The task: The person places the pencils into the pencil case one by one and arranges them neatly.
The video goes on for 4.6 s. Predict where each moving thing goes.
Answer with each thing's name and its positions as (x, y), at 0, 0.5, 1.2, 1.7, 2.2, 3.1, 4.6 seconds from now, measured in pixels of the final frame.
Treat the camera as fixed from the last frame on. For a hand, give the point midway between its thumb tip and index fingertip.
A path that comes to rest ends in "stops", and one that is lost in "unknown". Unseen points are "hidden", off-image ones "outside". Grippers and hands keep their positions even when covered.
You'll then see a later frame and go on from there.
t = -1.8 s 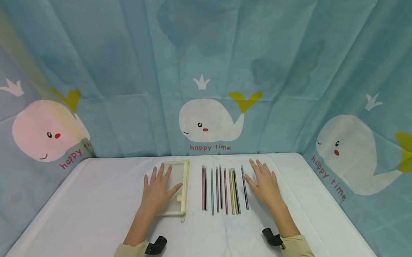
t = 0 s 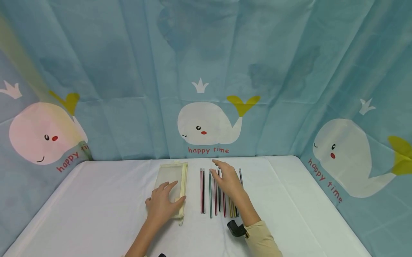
right hand: (207, 166) (199, 167) (195, 172) (195, 175) (193, 178) (189, 184) (191, 181)

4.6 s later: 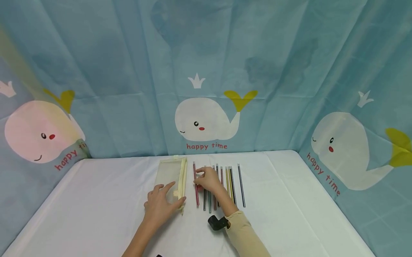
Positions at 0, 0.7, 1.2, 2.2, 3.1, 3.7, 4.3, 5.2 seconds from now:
red striped pencil: (196, 185) (191, 186) (188, 187) (183, 186) (157, 185) stops
right hand: (190, 178) (184, 179) (180, 180) (176, 176) (185, 175) (195, 173) (197, 174) (194, 179)

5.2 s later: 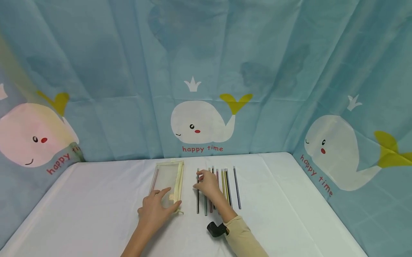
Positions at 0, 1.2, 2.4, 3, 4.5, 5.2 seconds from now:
black striped pencil: (198, 191) (194, 191) (193, 188) (191, 189) (183, 190) (177, 189)
right hand: (190, 181) (189, 184) (187, 181) (184, 182) (175, 181) (171, 180)

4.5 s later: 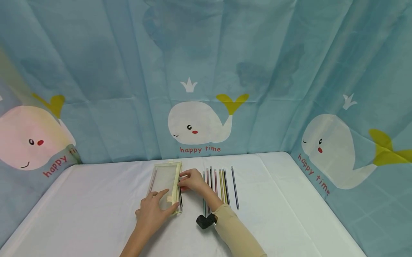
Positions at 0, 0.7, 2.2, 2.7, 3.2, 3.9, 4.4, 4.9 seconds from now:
black striped pencil: (180, 191) (175, 190) (157, 188) stops
right hand: (173, 182) (169, 181) (190, 179) (198, 178) (195, 180) (191, 186) (191, 186) (192, 183)

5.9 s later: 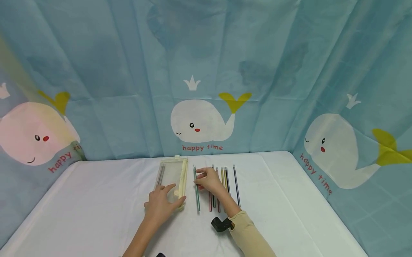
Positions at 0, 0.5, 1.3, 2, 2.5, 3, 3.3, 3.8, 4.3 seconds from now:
green striped pencil: (196, 188) (194, 187) (188, 186) (183, 185) (179, 185) (162, 184) stops
right hand: (189, 178) (187, 177) (180, 176) (177, 173) (175, 173) (179, 174) (185, 174) (196, 171) (202, 171)

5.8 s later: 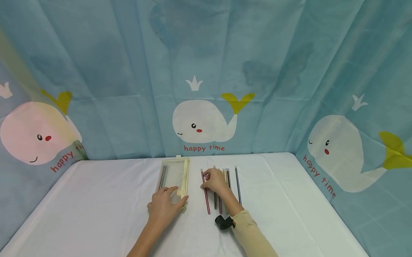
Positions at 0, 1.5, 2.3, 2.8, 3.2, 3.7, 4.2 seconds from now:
red striped pencil: (205, 191) (203, 188) (200, 187) (197, 188) (194, 187) (191, 185) (187, 185)
right hand: (198, 182) (197, 178) (194, 176) (191, 178) (188, 177) (184, 175) (181, 173)

